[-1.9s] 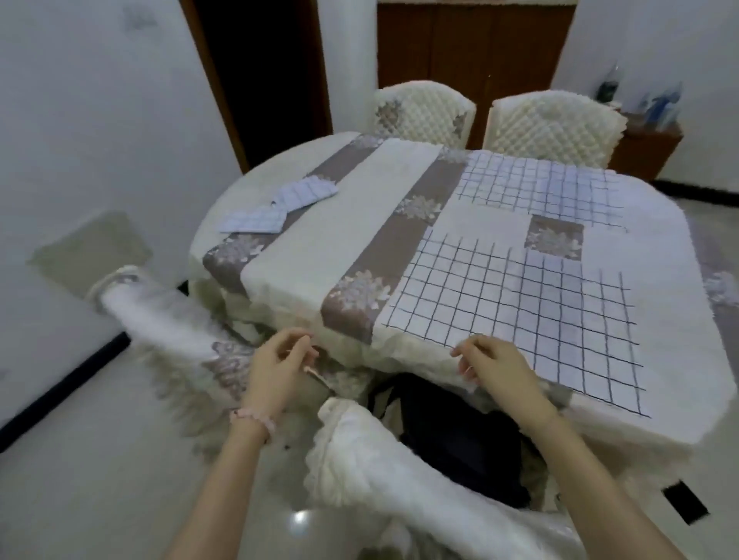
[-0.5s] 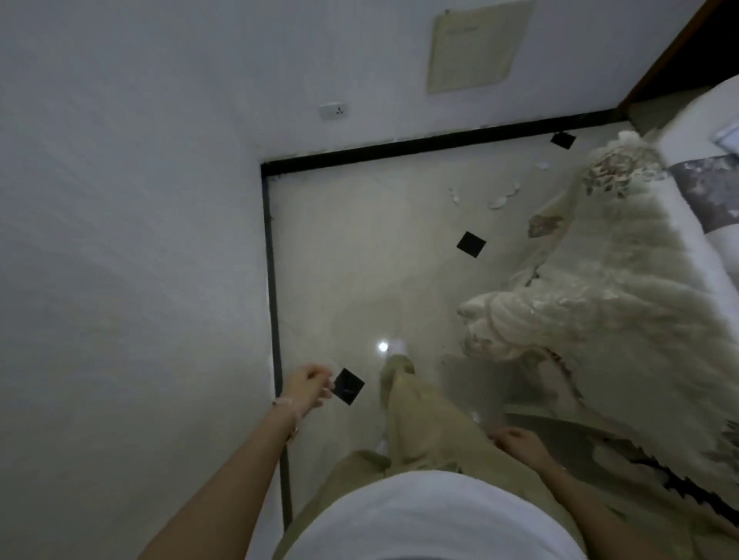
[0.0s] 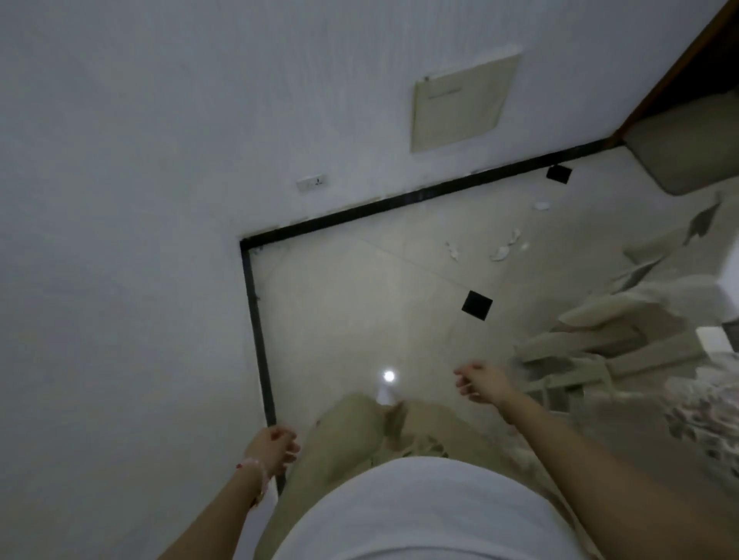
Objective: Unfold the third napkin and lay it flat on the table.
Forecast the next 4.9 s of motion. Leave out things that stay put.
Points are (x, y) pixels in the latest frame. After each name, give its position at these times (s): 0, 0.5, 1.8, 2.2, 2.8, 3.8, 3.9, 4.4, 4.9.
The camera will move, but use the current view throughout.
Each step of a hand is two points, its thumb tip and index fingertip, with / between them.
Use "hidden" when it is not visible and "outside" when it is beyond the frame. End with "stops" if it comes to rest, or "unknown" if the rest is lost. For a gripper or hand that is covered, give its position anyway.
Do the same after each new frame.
left hand: (294, 440)/(300, 447) (333, 246)/(337, 253) unknown
right hand: (463, 378)/(458, 384) (503, 273)/(496, 277) unknown

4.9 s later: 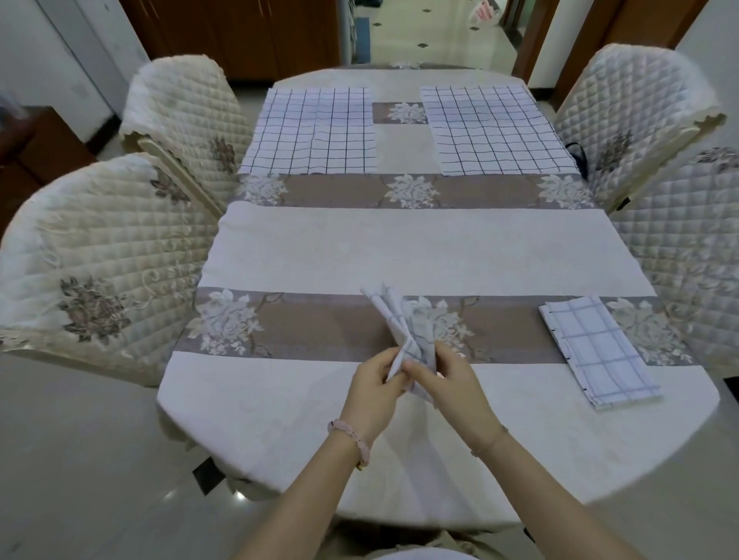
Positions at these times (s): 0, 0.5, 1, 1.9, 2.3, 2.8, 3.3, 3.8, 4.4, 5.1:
white grid-patterned napkin: (405, 335) (421, 362) (424, 382) (397, 341) (386, 343) (383, 370) (361, 370) (370, 367) (396, 361) (370, 359)
left hand: (413, 364)/(426, 350) (371, 407)/(372, 390) (359, 374)/(368, 372) (317, 338)/(322, 337) (308, 357)/(318, 350) (342, 391)/(340, 378) (308, 367)/(302, 354) (434, 384)/(423, 367) (326, 325)/(327, 329) (241, 362)/(240, 367)
right hand: (404, 357)/(404, 353) (468, 385)/(470, 376) (487, 376)/(518, 343) (462, 354)/(466, 361) (442, 407)/(440, 402) (462, 382)/(451, 380) (423, 373)/(443, 378) (408, 373)/(425, 383) (463, 339)/(459, 344) (499, 353)/(499, 367)

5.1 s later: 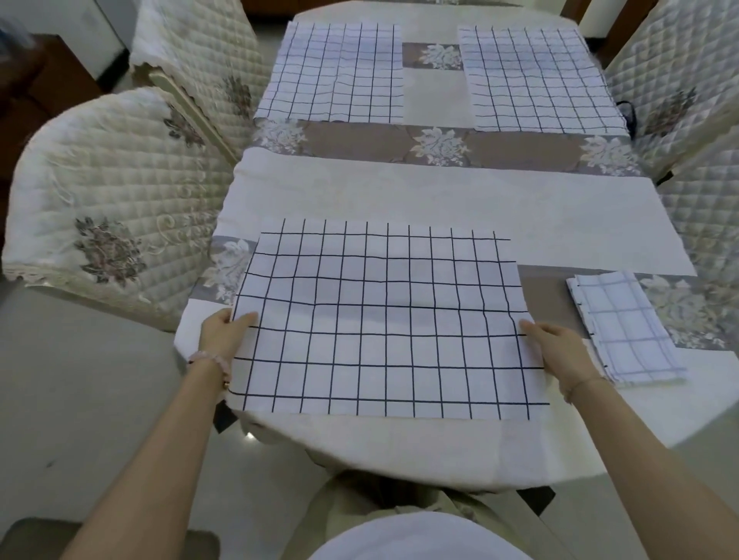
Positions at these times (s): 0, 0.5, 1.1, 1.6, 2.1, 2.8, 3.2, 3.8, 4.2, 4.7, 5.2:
white grid-patterned napkin: (386, 320) (373, 320) (261, 404) (206, 509) (106, 506) (30, 343) (111, 227) (305, 169) (374, 233) (380, 298) (367, 308)
left hand: (256, 314)/(255, 319) (236, 326)/(228, 336) outside outside outside outside outside outside outside (297, 114)/(295, 111) (306, 132)/(309, 125)
right hand: (521, 324)/(518, 338) (518, 306)/(515, 318) (344, 319)/(345, 324) (148, 425)/(158, 433) outside outside outside (114, 67)/(131, 78) (203, 204)/(184, 195) (263, 278)/(275, 301) (276, 299)/(280, 320)

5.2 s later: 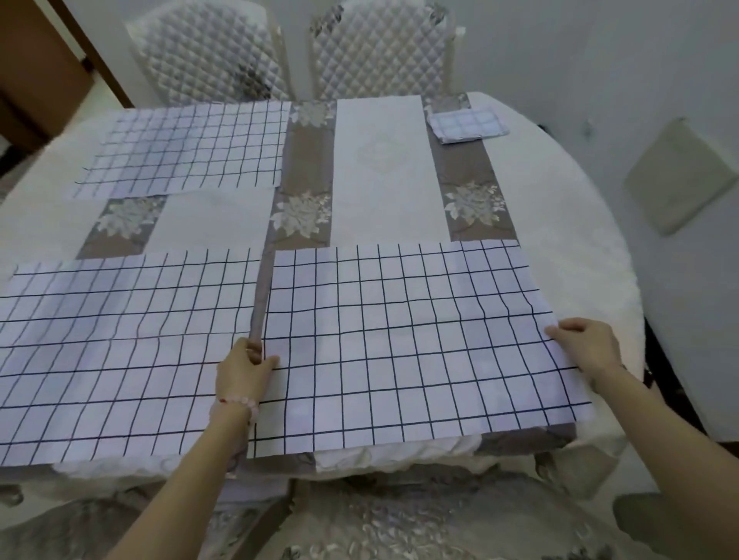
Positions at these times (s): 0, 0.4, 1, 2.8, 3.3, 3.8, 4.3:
white grid-patterned napkin: (410, 341) (414, 340) (411, 335) (399, 309) stops
left hand: (278, 355)/(265, 352) (283, 356)/(267, 357) (281, 343)/(266, 337) (579, 461)/(589, 470) unknown
right hand: (544, 326)/(554, 326) (548, 325)/(558, 326) (558, 327)/(571, 319) outside unknown

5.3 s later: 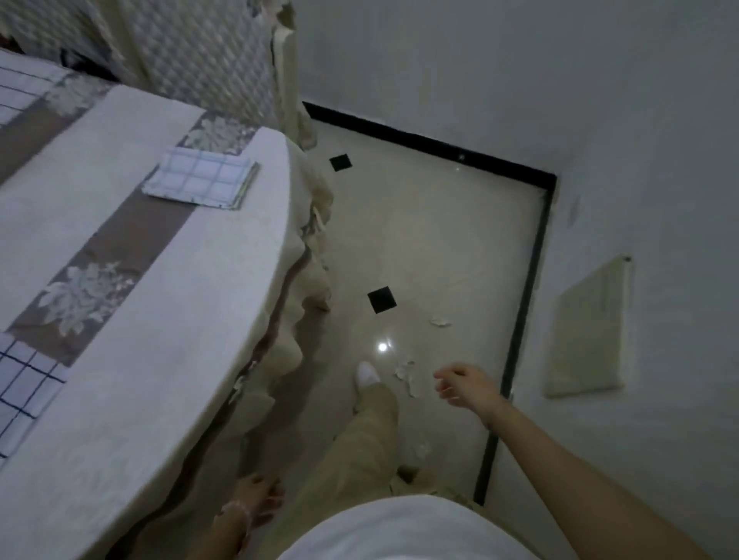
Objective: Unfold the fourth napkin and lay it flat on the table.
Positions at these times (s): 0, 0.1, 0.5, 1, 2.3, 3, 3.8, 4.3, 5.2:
white grid-patterned napkin: (202, 178) (202, 178) (202, 178) (202, 178) (203, 198) (193, 211) (227, 247) (204, 205) (187, 263)
left hand: (273, 483)/(280, 494) (282, 457)/(290, 468) (313, 309)/(324, 308) (258, 259)/(265, 250) (206, 243)/(201, 252) (204, 198)/(204, 190) (191, 302)/(200, 301) (172, 195)/(172, 190) (203, 301)/(208, 317)
right hand: (445, 379)/(437, 385) (428, 347)/(424, 354) (452, 312)/(453, 321) (323, 190)/(317, 200) (241, 186)/(238, 188) (213, 209)/(199, 212) (244, 193)/(252, 189) (165, 185)/(165, 193) (274, 236)/(273, 239)

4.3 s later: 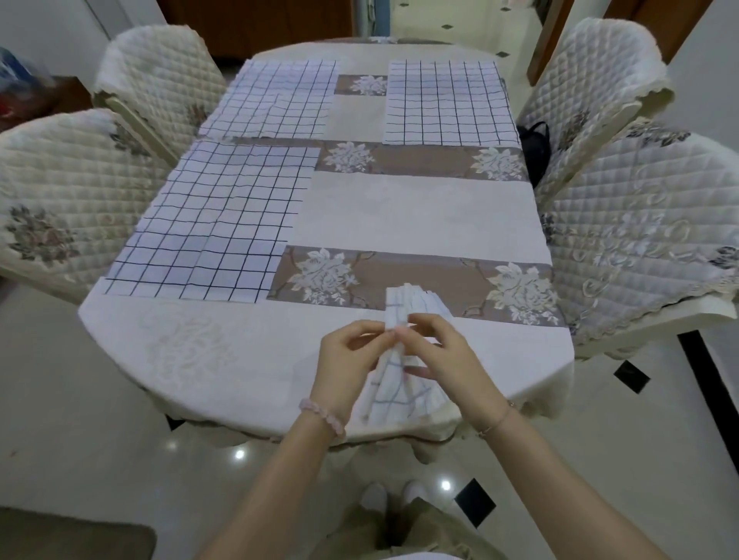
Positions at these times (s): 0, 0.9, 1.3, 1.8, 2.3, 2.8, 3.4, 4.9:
white grid-patterned napkin: (404, 358) (367, 342) (367, 369) (352, 367) (353, 359) (392, 344) (369, 363) (608, 411)
left hand: (396, 331)/(398, 331) (336, 375)/(329, 380) (322, 384)/(322, 369) (287, 362)/(279, 348) (412, 362)/(399, 349) (386, 323)/(389, 336) (222, 370)/(228, 373) (473, 282)/(471, 291)
right hand: (397, 326)/(400, 319) (427, 417)/(427, 412) (456, 351)/(440, 360) (414, 363)/(416, 378) (392, 361)/(407, 370) (401, 337)/(401, 353) (511, 336)/(507, 348) outside

